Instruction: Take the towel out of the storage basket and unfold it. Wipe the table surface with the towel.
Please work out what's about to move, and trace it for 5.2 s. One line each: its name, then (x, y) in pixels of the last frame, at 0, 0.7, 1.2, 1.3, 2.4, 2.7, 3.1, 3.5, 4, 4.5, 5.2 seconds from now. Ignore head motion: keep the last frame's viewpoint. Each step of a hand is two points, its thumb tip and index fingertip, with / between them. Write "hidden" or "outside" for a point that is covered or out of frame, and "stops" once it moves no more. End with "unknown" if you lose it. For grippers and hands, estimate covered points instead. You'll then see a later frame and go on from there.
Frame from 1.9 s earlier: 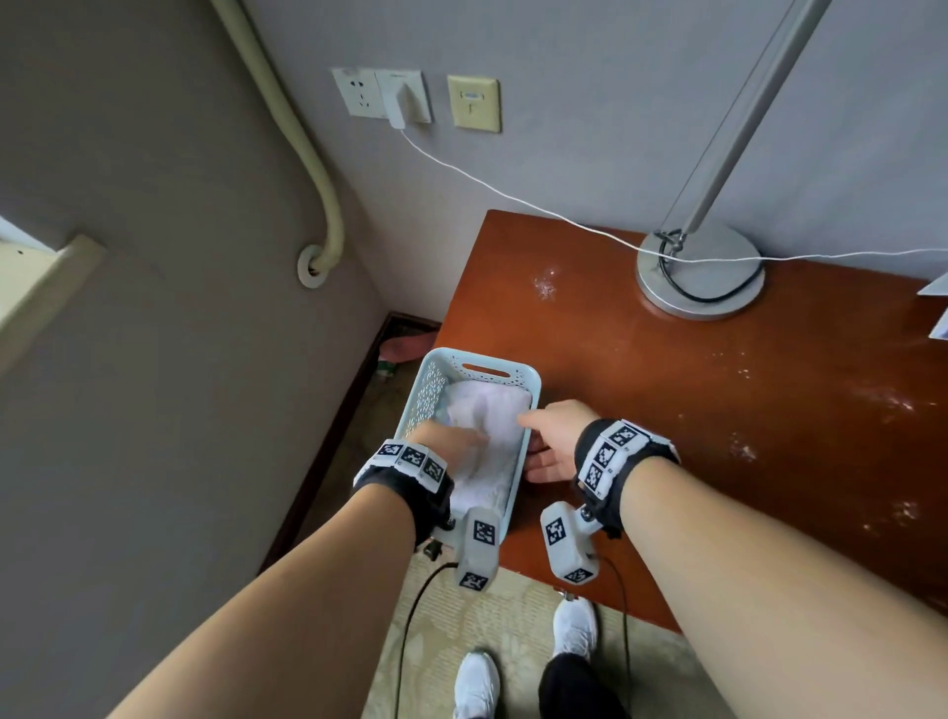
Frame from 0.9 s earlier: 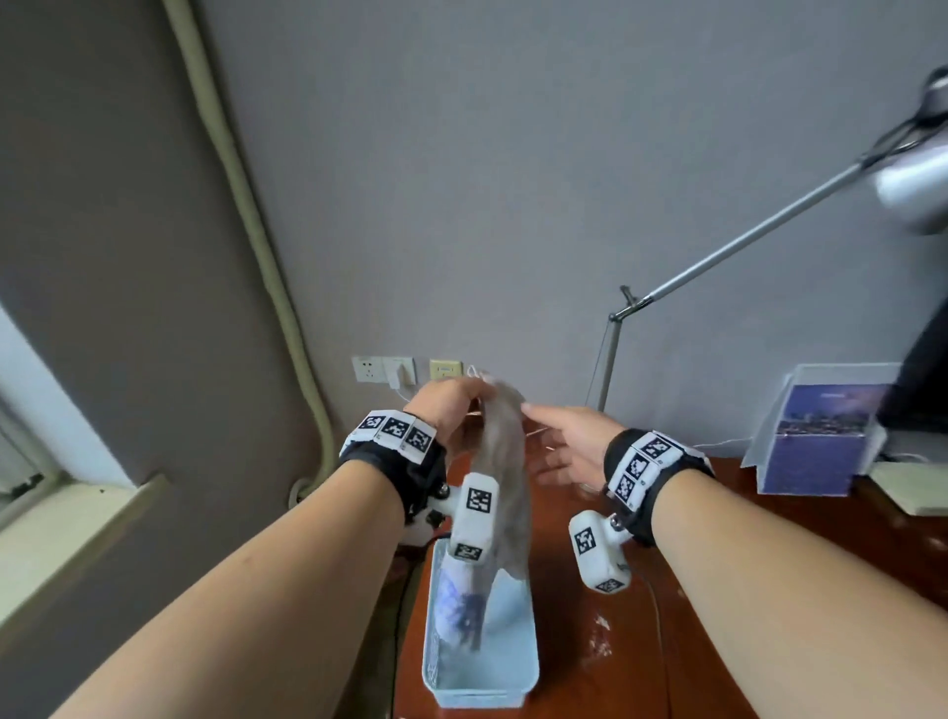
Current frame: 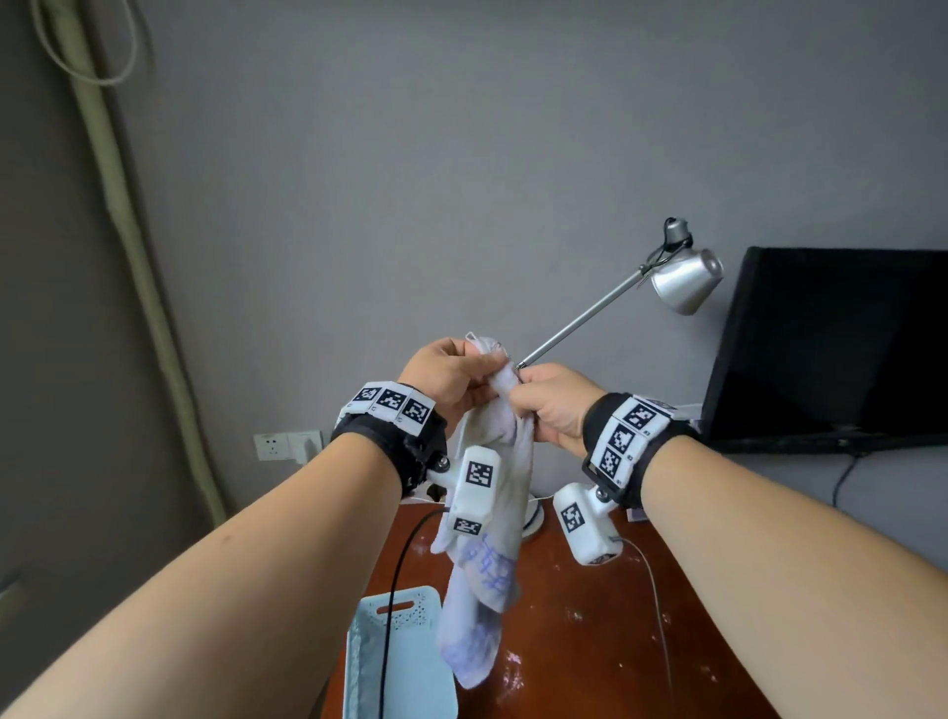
white towel with blue pattern: (505, 504) (660, 555) (680, 520) (672, 509) (752, 559) (751, 535) (708, 498) (569, 540) (480, 498) (436, 559) (437, 555)
left hand: (504, 364)/(493, 367) (551, 351)/(581, 338) (534, 357)/(565, 371) (531, 398)/(549, 413) (711, 488)/(688, 499) (682, 413)/(689, 424) (681, 393)/(693, 397) (504, 443)/(512, 442) (362, 516)/(363, 521) (359, 516)/(356, 539) (383, 519)/(367, 555)
right hand: (521, 415)/(500, 407) (706, 445)/(711, 452) (765, 442)/(779, 459) (771, 414)/(782, 434) (790, 392)/(829, 418) (760, 420)/(758, 458) (674, 500)/(662, 476) (612, 465)/(594, 466) (504, 461)/(494, 463) (443, 564)/(444, 559) (436, 554)/(433, 534)

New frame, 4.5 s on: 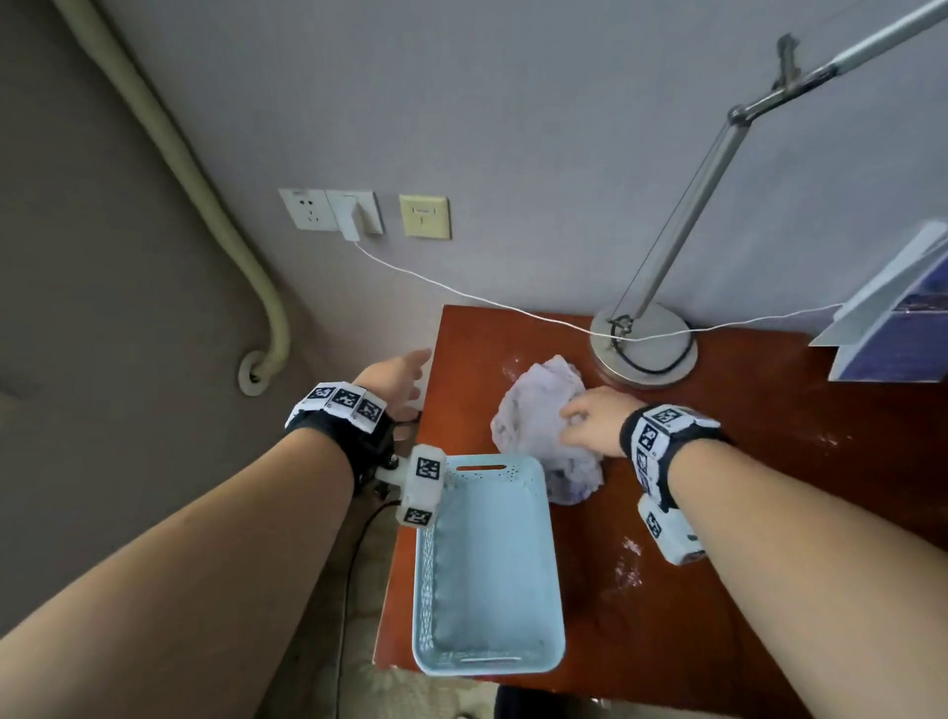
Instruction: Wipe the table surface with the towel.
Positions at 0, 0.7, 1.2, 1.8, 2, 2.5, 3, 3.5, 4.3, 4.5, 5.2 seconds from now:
white towel with blue pattern: (545, 422) (536, 385) (458, 336) (508, 338) (539, 352) (500, 395) (457, 434) (499, 344) (556, 402) (536, 387) (440, 362)
left hand: (433, 352)/(429, 377) (467, 336)/(444, 370) (420, 324)/(439, 372) (433, 336)/(444, 374) (427, 339)/(438, 379) (414, 377)/(420, 415) (419, 374)/(425, 417) (438, 345)/(436, 381) (451, 341)/(449, 378) (431, 345)/(432, 385) (416, 375)/(419, 403)
right hand: (557, 439)/(555, 420) (536, 387)/(533, 357) (460, 344)/(450, 318) (511, 343)/(517, 298) (539, 354)/(556, 322) (511, 414)/(489, 381) (475, 443)/(438, 441) (510, 349)/(499, 326) (558, 413)/(572, 395) (534, 385)/(546, 365) (447, 363)/(434, 344)

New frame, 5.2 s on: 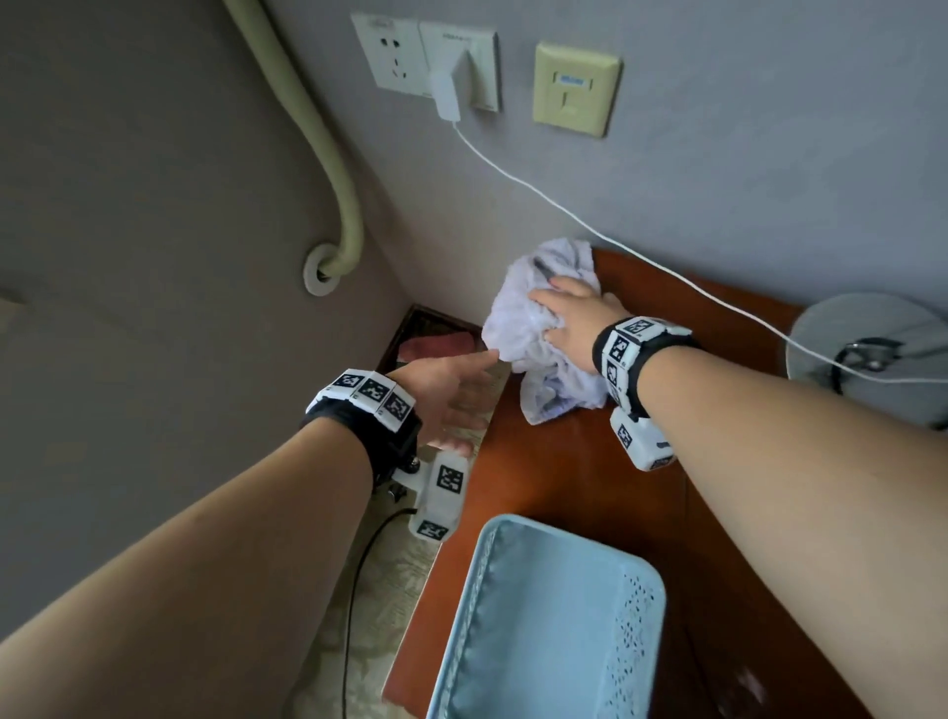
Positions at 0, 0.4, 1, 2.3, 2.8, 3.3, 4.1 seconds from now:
white towel with blue pattern: (539, 326) (550, 399) (717, 415) (676, 564) (562, 549) (459, 692) (460, 714)
light blue plastic storage basket: (551, 630) (551, 630) (551, 630) (521, 599) (418, 435) (489, 404) (517, 494)
left hand: (500, 358)/(497, 392) (521, 533)/(513, 493) (472, 535)/(512, 515) (474, 587)/(468, 562) (329, 470)/(342, 426) (386, 439)/(386, 424) (435, 494)/(436, 499)
right hand: (549, 331)/(537, 298) (568, 425)/(538, 389) (722, 430)/(713, 397) (685, 569)/(681, 515) (550, 553)/(537, 500) outside/(452, 684) outside/(454, 709)

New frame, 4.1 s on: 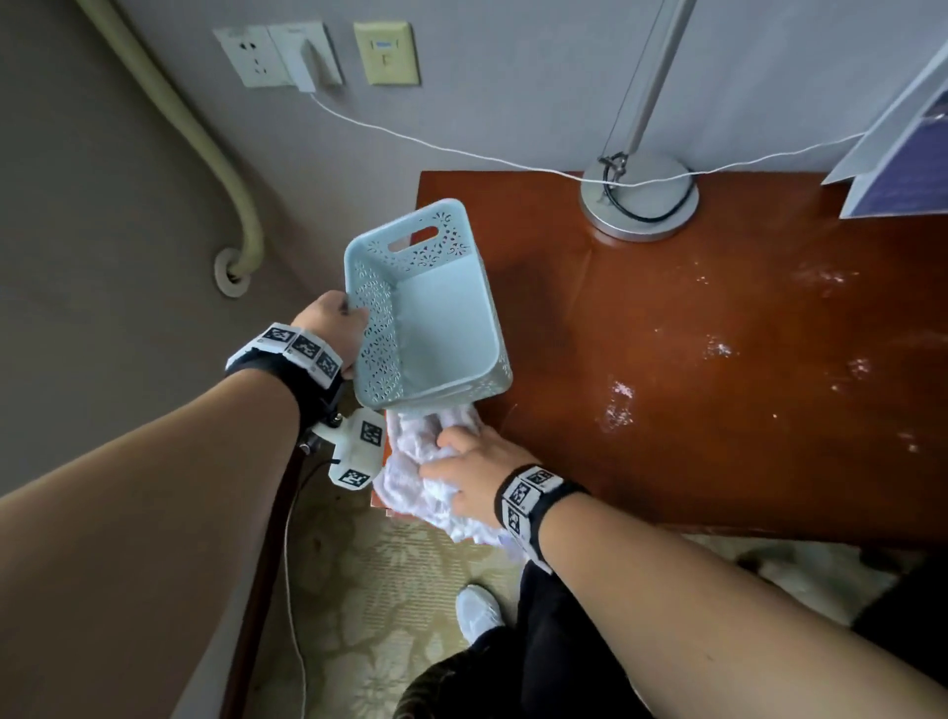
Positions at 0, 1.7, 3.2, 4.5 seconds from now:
white towel with blue pattern: (432, 474) (602, 585) (643, 282) (596, 411)
light blue plastic storage basket: (427, 308) (460, 373) stops
left hand: (363, 305)/(366, 318) (344, 434)/(340, 458) (528, 489)/(508, 498) (460, 502)/(501, 511)
right hand: (457, 499)/(428, 477) (619, 583)/(579, 568) (664, 248)/(657, 252) (602, 427)/(561, 400)

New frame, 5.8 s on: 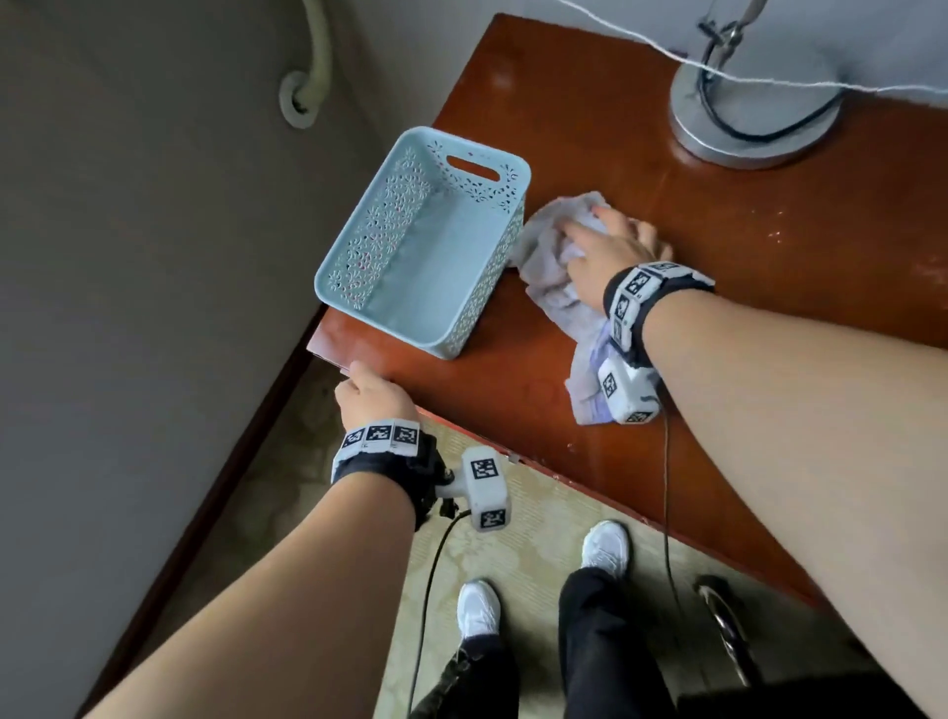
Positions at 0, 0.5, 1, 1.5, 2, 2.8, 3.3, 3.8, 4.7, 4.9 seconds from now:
white towel with blue pattern: (575, 289) (541, 329) (605, 472) (475, 420) (629, 487) (591, 389) (607, 267) (546, 378) (319, 372) (389, 408)
left hand: (358, 380)/(357, 378) (373, 383)/(406, 404) (421, 413)/(444, 449) (443, 426)/(457, 449) (517, 450)/(520, 477) (594, 354)/(559, 321) (579, 336)/(548, 310) (466, 399)/(474, 403) (286, 418)/(306, 409) (369, 446)/(379, 454)
right hand: (577, 265)/(555, 228) (539, 336)/(527, 305) (618, 522)/(606, 456) (461, 460)/(441, 416) (647, 535)/(631, 469) (577, 395)/(577, 336) (603, 218)/(599, 186) (558, 375)/(537, 335) (316, 399)/(331, 349) (397, 453)/(398, 394)

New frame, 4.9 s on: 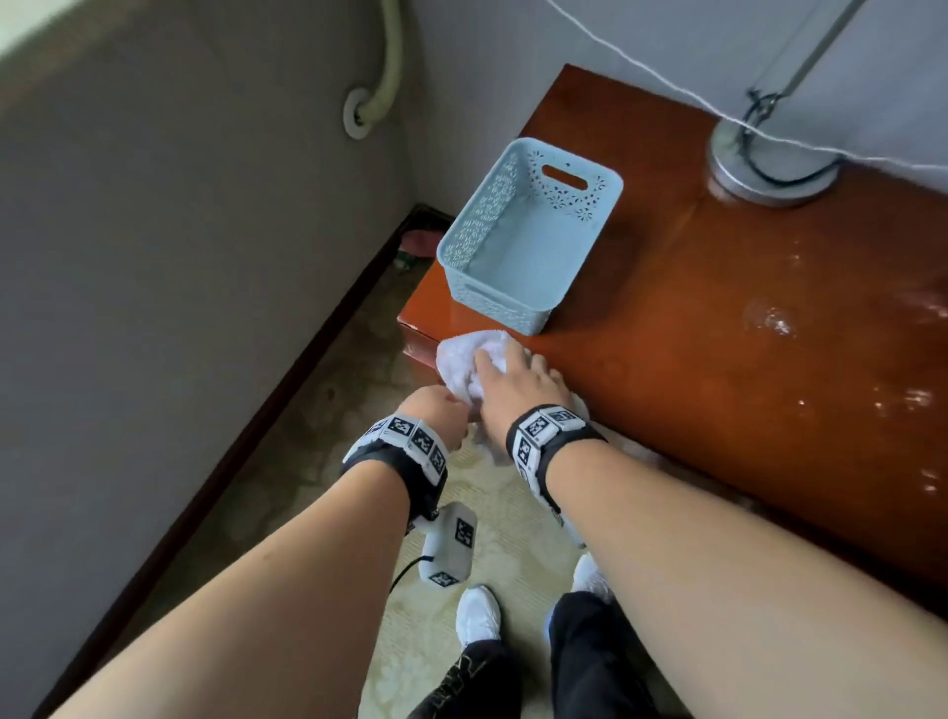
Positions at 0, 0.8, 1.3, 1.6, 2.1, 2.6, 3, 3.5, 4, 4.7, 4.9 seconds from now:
white towel with blue pattern: (477, 374) (643, 350) (698, 260) (710, 268) (756, 312) (765, 465) (775, 404) (694, 362) (688, 279) (679, 366) (801, 434)
left hand: (461, 405)/(464, 415) (631, 335)/(622, 324) (694, 255)/(672, 232) (708, 254)/(666, 235) (702, 247)/(669, 234) (667, 368)/(662, 341) (762, 429)/(731, 366) (667, 398)/(673, 344) (624, 308)/(640, 295) (686, 313)/(685, 311) (722, 348)/(715, 345)
right hand: (484, 413)/(485, 363) (639, 345)/(634, 302) (689, 242)/(696, 201) (717, 253)/(724, 204) (770, 311)/(793, 275) (767, 471)/(821, 450) (823, 388)/(807, 384) (680, 381)/(701, 338) (698, 278)/(708, 242) (671, 397)/(673, 339) (823, 454)/(839, 408)

